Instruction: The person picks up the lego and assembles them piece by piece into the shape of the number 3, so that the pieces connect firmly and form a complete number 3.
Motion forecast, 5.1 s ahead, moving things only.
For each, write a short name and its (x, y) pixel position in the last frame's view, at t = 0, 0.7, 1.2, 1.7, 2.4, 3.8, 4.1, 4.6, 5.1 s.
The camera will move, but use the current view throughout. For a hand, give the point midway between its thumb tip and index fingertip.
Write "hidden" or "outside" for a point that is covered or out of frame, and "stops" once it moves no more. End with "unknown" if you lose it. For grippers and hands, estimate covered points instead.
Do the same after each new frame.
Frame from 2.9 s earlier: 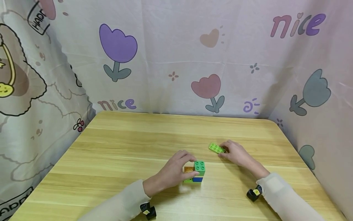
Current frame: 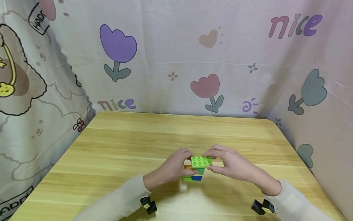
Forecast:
lime green flat lego plate: (201, 161) (196, 163) stops
left hand: (193, 170) (193, 169) (193, 169) (194, 169) (191, 166) (183, 167) (182, 172) stops
right hand: (202, 165) (196, 166) (195, 166) (196, 167) (196, 167) (197, 167) (197, 171) (197, 174) (197, 174)

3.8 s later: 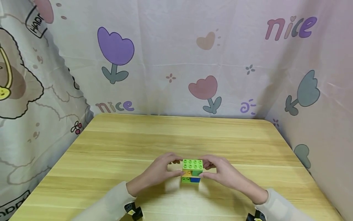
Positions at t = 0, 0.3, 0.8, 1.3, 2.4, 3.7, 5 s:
lime green flat lego plate: (192, 165) (192, 165) (193, 164) (192, 164) (192, 152) (192, 143) (191, 146)
multicolored lego stack: (192, 176) (192, 176) (192, 175) (192, 175) (193, 170) (193, 159) (193, 160)
left hand: (181, 169) (180, 174) (180, 175) (181, 175) (183, 167) (183, 157) (183, 158)
right hand: (195, 168) (195, 172) (195, 176) (195, 176) (195, 165) (195, 153) (193, 152)

